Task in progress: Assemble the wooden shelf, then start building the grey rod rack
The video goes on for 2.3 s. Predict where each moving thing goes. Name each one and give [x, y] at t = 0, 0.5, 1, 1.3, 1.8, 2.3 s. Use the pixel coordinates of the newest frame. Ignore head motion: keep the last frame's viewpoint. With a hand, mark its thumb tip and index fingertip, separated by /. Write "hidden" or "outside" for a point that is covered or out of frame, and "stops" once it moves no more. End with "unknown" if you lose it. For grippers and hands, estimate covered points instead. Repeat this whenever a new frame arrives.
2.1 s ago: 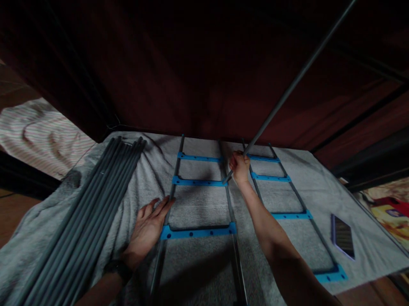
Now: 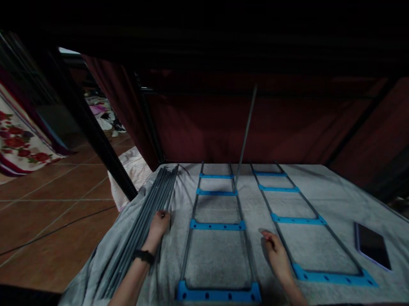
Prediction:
grey metal rod: [163, 212] [217, 207] [264, 225] [277, 222] [314, 198] [300, 167]
left hand: [167, 214]/[166, 215] [208, 253]/[208, 246] [203, 235]/[201, 227] [191, 230]/[190, 222] [190, 231]/[190, 220] [193, 215]/[192, 213]
right hand: [266, 241]/[263, 236] [232, 249]/[227, 237] [254, 232]/[254, 231] [268, 226]/[267, 225] [294, 204]/[289, 202] [273, 184]/[272, 195]

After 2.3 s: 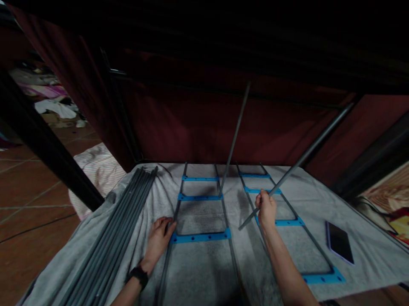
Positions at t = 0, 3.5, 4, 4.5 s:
ladder-like rack side frame with blue brackets: [201, 219] [171, 223] [163, 225] [174, 224]
grey metal rod: [235, 139] [266, 203] [261, 174] [241, 140]
grey metal rod: [288, 173] [282, 193] [268, 183] [286, 199]
left hand: [174, 225]/[173, 221] [158, 205]/[155, 195] [139, 214]/[136, 206] [149, 221]/[151, 216]
right hand: [261, 190]/[260, 201] [248, 183]/[241, 188] [212, 180]/[211, 182] [281, 193]/[279, 197]

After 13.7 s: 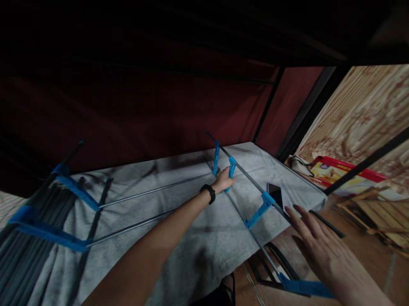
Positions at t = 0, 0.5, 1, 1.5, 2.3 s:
ladder-like rack side frame with blue brackets: [45, 242] [45, 242] [45, 242] [37, 247] [37, 250]
grey metal rod: [160, 216] [160, 216] [162, 206] [143, 214] [142, 218]
left hand: [234, 180]/[233, 173] [226, 180]/[230, 179] [192, 206]/[197, 199] [190, 209]/[200, 202] [189, 212]/[201, 204]
right hand: [296, 239]/[287, 213] [228, 196]/[235, 185] [227, 182]/[227, 184] [228, 181]/[229, 185] [228, 184]/[228, 188]

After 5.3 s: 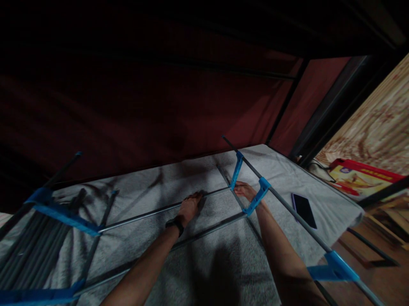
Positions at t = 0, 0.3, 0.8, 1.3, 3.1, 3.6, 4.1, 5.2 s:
ladder-like rack side frame with blue brackets: [38, 296] [32, 301] [14, 305] outside outside outside outside outside
grey metal rod: [179, 245] [178, 248] [175, 249] [180, 248] [184, 276] [193, 274] [192, 273] [189, 271]
grey metal rod: [171, 207] [170, 209] [170, 208] [173, 210] [174, 229] [184, 224] [183, 223] [180, 227]
left hand: [195, 203]/[203, 196] [194, 204]/[203, 196] [195, 204]/[202, 196] [165, 259]/[167, 247] [147, 304]/[155, 295] [158, 304]/[164, 300] [158, 300]/[164, 291] outside

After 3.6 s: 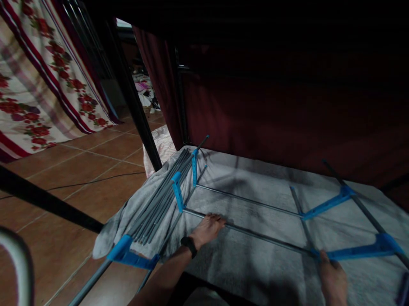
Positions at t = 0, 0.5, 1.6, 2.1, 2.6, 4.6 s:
ladder-like rack side frame with blue brackets: [163, 219] [160, 218] [159, 216] [160, 218] [161, 210] [159, 226]
ladder-like rack side frame with blue brackets: [367, 272] [365, 273] [360, 272] [368, 286] [376, 304] [351, 258]
left hand: [222, 228]/[224, 229] [224, 225]/[226, 225] [184, 206]/[184, 205] [184, 205]/[181, 207] [187, 210]/[182, 209] [199, 188]/[195, 184]
right hand: [323, 253]/[321, 260] [320, 251]/[316, 257] [314, 254]/[314, 258] [313, 252]/[313, 256] [310, 260]/[322, 255] [292, 225]/[299, 224]

